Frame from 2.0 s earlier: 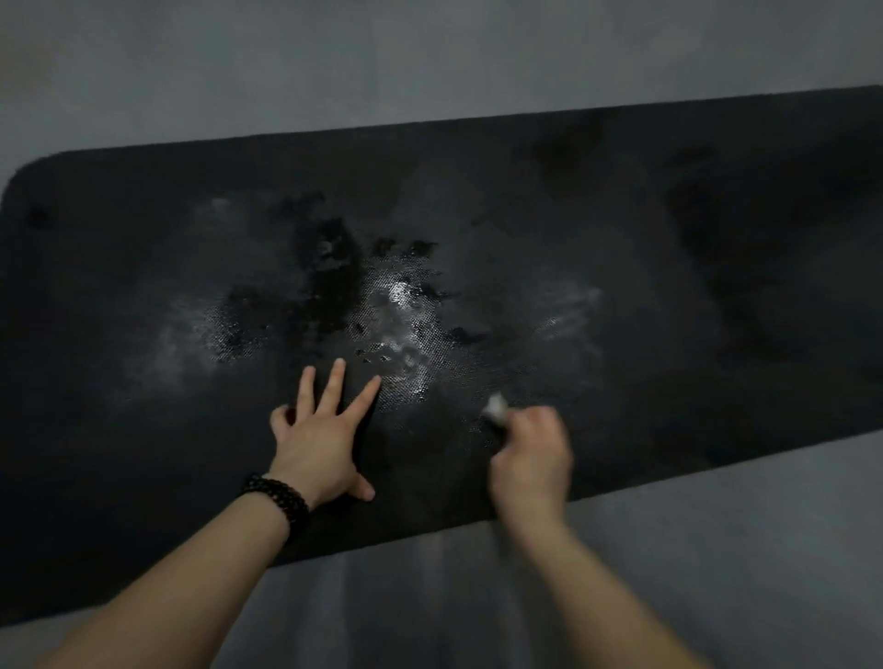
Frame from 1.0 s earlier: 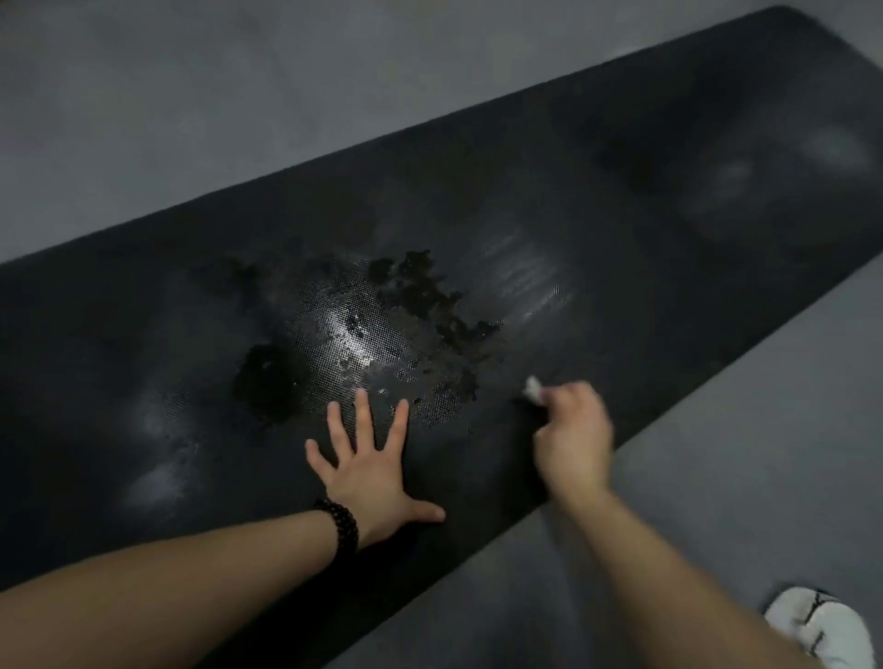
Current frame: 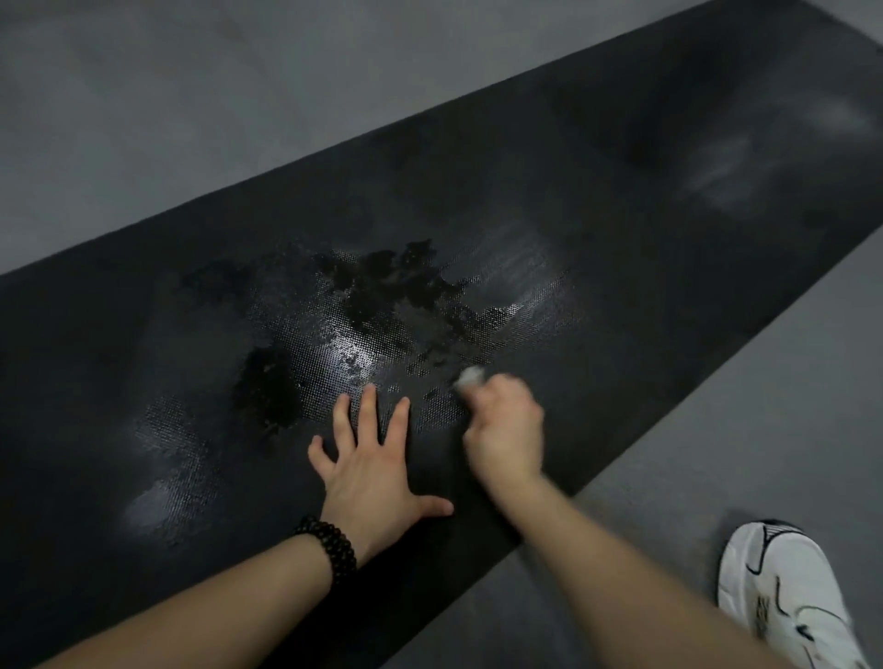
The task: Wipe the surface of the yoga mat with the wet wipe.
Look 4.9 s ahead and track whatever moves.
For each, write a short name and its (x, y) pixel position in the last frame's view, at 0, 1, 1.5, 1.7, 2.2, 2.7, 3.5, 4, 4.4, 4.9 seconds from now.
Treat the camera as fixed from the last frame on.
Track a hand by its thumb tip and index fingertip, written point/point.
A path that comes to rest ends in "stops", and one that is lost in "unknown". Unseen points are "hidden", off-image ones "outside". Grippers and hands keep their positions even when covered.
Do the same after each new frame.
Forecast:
crumpled white wet wipe: (470, 379) (410, 416) (425, 471) (569, 388) (588, 426) (524, 378) (451, 345) (456, 316) (361, 376) (352, 367)
left hand: (454, 501)/(399, 392) (432, 470)/(365, 374) (459, 509)/(398, 396) (462, 515)/(395, 396) (457, 511)/(395, 399) (430, 497)/(361, 392) (398, 473)/(358, 379) (399, 460)/(347, 353) (383, 432)/(321, 344) (378, 436)/(310, 324)
right hand: (485, 418)/(466, 391) (432, 451)/(416, 434) (449, 501)/(425, 484) (595, 414)/(582, 408) (606, 462)/(593, 442) (534, 417)/(527, 402) (478, 374)/(471, 373) (482, 338)/(473, 340) (390, 384)/(378, 387) (383, 376)/(368, 373)

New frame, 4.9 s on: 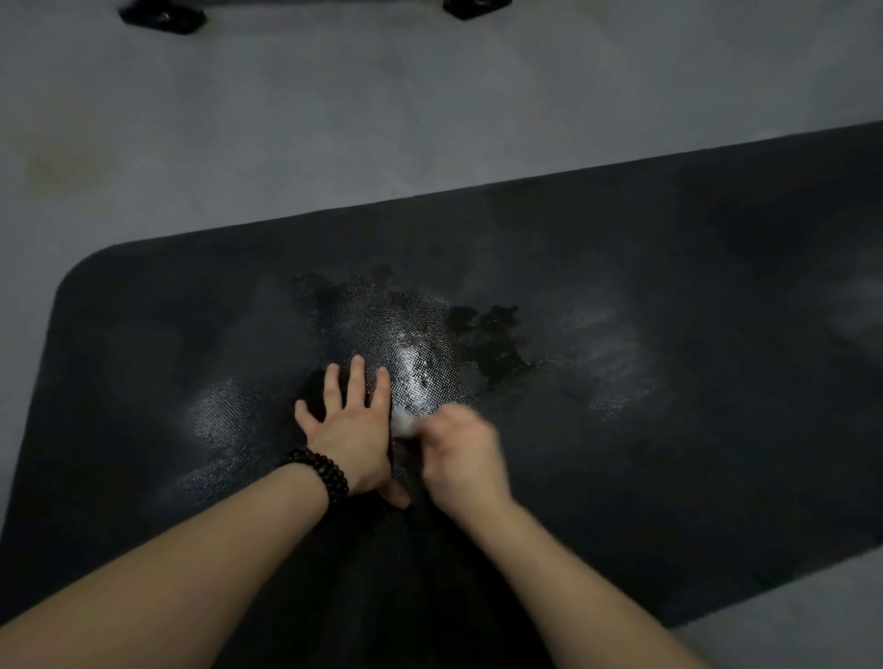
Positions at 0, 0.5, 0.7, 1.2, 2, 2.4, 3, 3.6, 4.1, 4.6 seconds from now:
crumpled white wet wipe: (404, 423) (432, 395) (543, 335) (513, 323) (465, 303) (373, 334) (491, 251) (495, 241) (489, 231) (448, 223)
left hand: (407, 500)/(378, 362) (409, 461)/(366, 345) (410, 460)/(358, 344) (420, 435)/(360, 347) (412, 406)/(341, 330) (399, 384)/(356, 344) (421, 374)/(348, 304) (410, 357)/(346, 282) (418, 340)/(352, 289) (412, 331)/(348, 271)
right hand: (431, 443)/(418, 433) (459, 412)/(443, 399) (553, 359)/(542, 350) (525, 346)/(511, 337) (486, 325)/(478, 329) (397, 338)/(388, 342) (505, 267)/(500, 273) (505, 260)/(495, 257) (498, 251)/(487, 247) (459, 239)/(445, 236)

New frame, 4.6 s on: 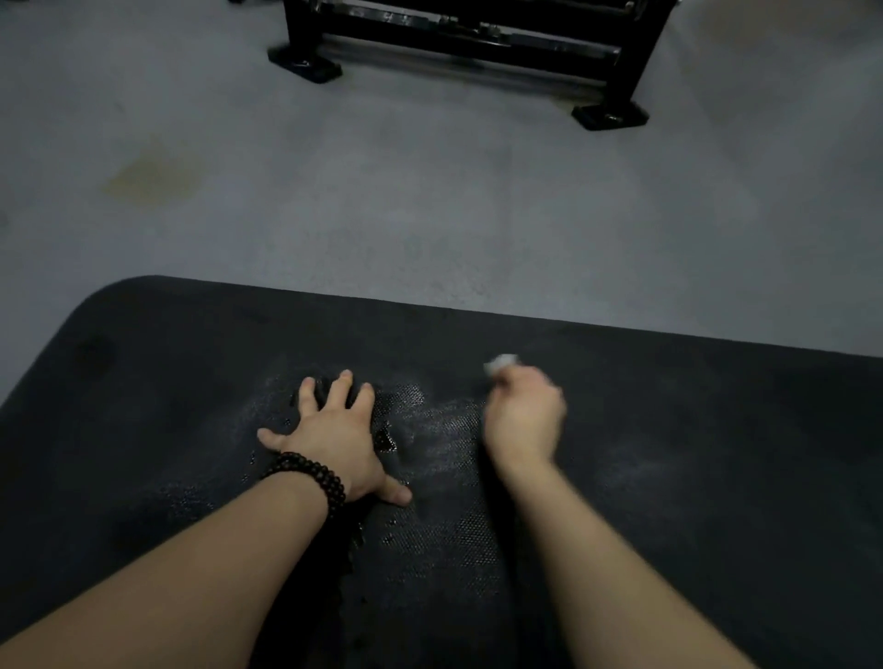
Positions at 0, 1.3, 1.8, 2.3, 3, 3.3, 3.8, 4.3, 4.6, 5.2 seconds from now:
crumpled white wet wipe: (501, 366) (528, 312) (517, 296) (477, 302) (304, 333) (350, 335) (317, 371) (288, 394) (403, 368) (366, 400)
left hand: (414, 493)/(370, 383) (404, 461)/(372, 355) (403, 459)/(370, 352) (345, 421)/(339, 342) (343, 420)/(293, 327) (338, 414)/(291, 330) (336, 421)/(293, 343) (293, 423)/(289, 344) (318, 445)/(291, 344) (318, 444)/(289, 346)
right hand: (509, 390)/(493, 378) (537, 333)/(528, 330) (528, 311)/(518, 315) (494, 319)/(483, 313) (321, 341)/(310, 341) (366, 355)/(350, 340) (322, 394)/(309, 384) (291, 423)/(281, 408) (394, 410)/(397, 383) (353, 443)/(354, 416)

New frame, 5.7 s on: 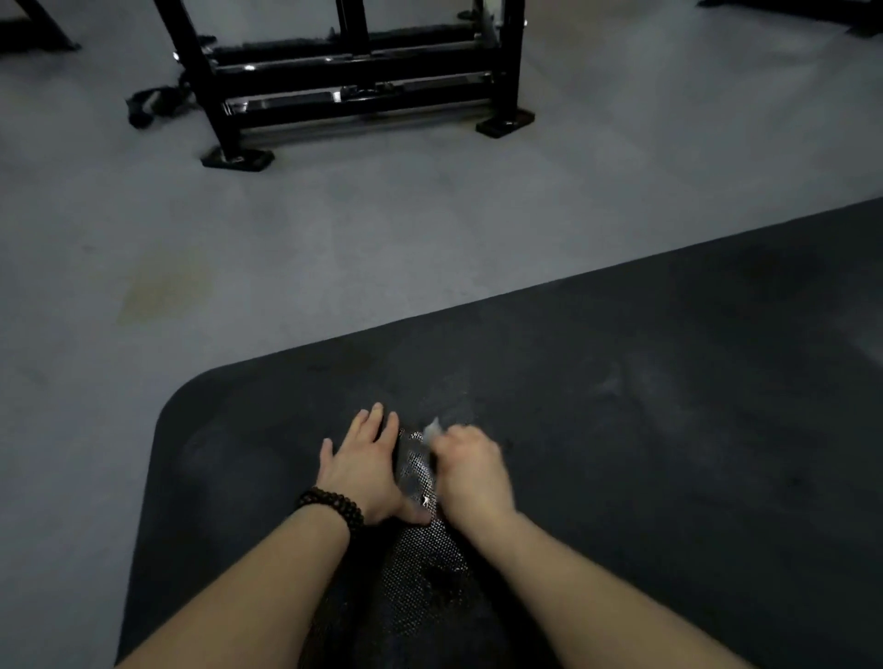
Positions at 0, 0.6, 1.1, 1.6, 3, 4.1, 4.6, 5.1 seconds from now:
crumpled white wet wipe: (433, 435) (461, 439) (532, 441) (574, 459) (651, 547) outside outside outside
left hand: (433, 512)/(388, 405) (433, 514)/(392, 423) (428, 563)/(399, 446) (430, 555)/(407, 457) outside/(441, 511) outside/(442, 539) outside/(474, 588) outside/(483, 602)
right hand: (444, 483)/(429, 447) (485, 467)/(475, 462) (551, 476)/(543, 470) (593, 484)/(582, 482) (667, 585)/(656, 574) outside outside outside

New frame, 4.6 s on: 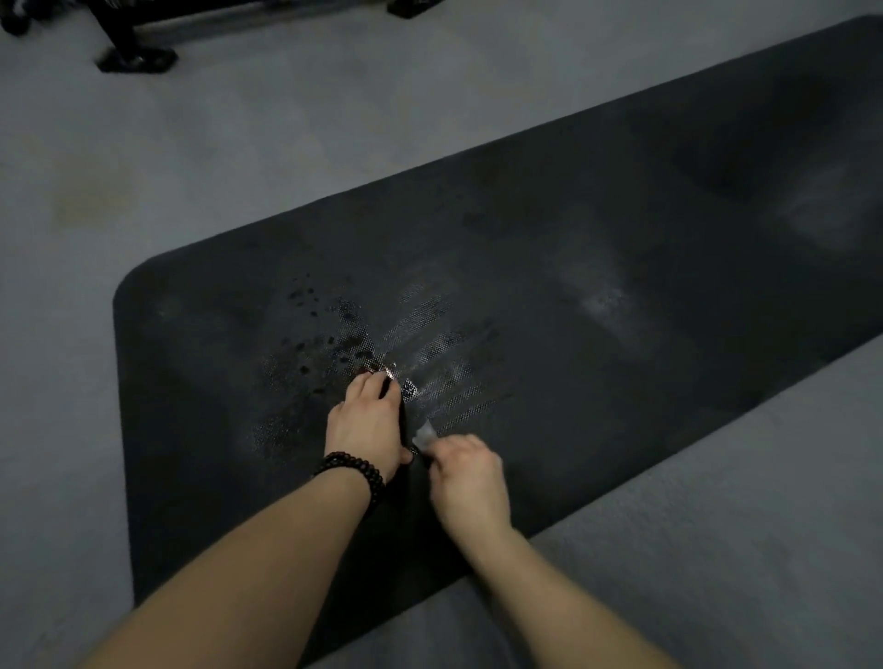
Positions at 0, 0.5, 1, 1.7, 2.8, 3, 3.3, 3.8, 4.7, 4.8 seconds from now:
crumpled white wet wipe: (425, 437) (465, 442) (538, 426) (456, 521) (428, 485) (353, 537) (381, 494) (364, 495) (427, 437) (412, 444)
left hand: (409, 455)/(391, 374) (416, 511)/(398, 380) (415, 514)/(395, 382) (416, 512)/(397, 384) (332, 574)/(311, 446) (330, 577)/(309, 446) (333, 577)/(308, 438) stops
right hand: (438, 475)/(427, 461) (486, 477)/(478, 468) (554, 463)/(543, 454) (482, 547)/(465, 539) (441, 524)/(434, 515) (383, 560)/(372, 559) (396, 529)/(387, 522) (358, 547)/(351, 544) (449, 441)/(447, 448) (432, 466)/(422, 459)

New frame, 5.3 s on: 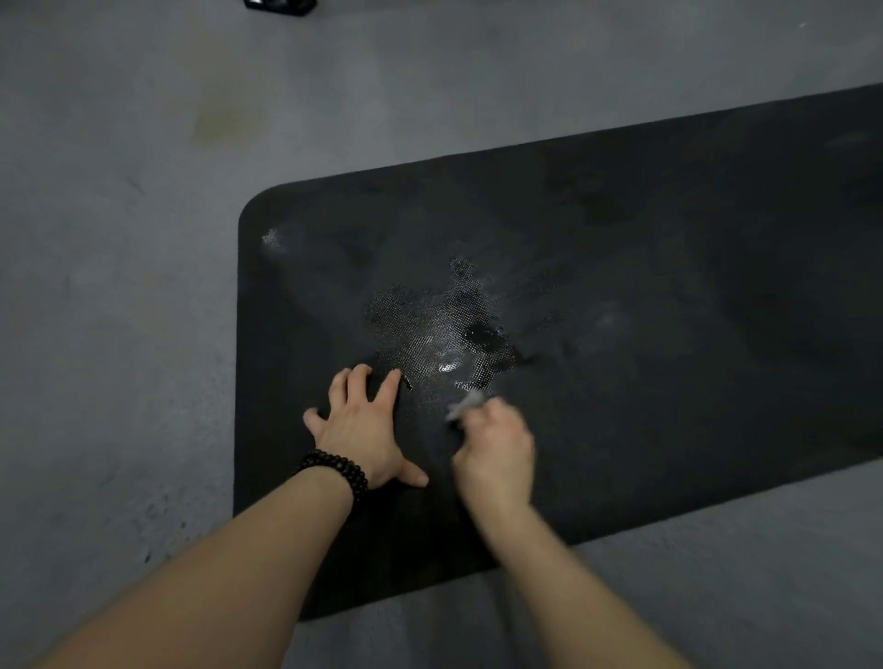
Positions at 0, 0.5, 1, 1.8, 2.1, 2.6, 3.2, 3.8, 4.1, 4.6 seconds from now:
crumpled white wet wipe: (466, 406) (431, 408) (498, 371) (467, 372) (449, 373) (474, 328) (412, 355) (399, 341) (530, 269) (484, 271)
left hand: (429, 482)/(394, 366) (421, 462)/(390, 356) (419, 478)/(376, 356) (407, 455)/(382, 355) (400, 448)/(374, 335) (402, 457)/(375, 337) (401, 449)/(373, 336) (397, 400)/(359, 320) (388, 375)/(362, 324) (385, 377)/(354, 273)
right hand: (474, 437)/(466, 425) (441, 452)/(432, 435) (495, 412)/(488, 394) (500, 401)/(478, 381) (456, 421)/(447, 390) (481, 365)/(467, 349) (424, 397)/(414, 374) (410, 363)/(398, 362) (546, 277)/(539, 280) (499, 284)/(489, 280)

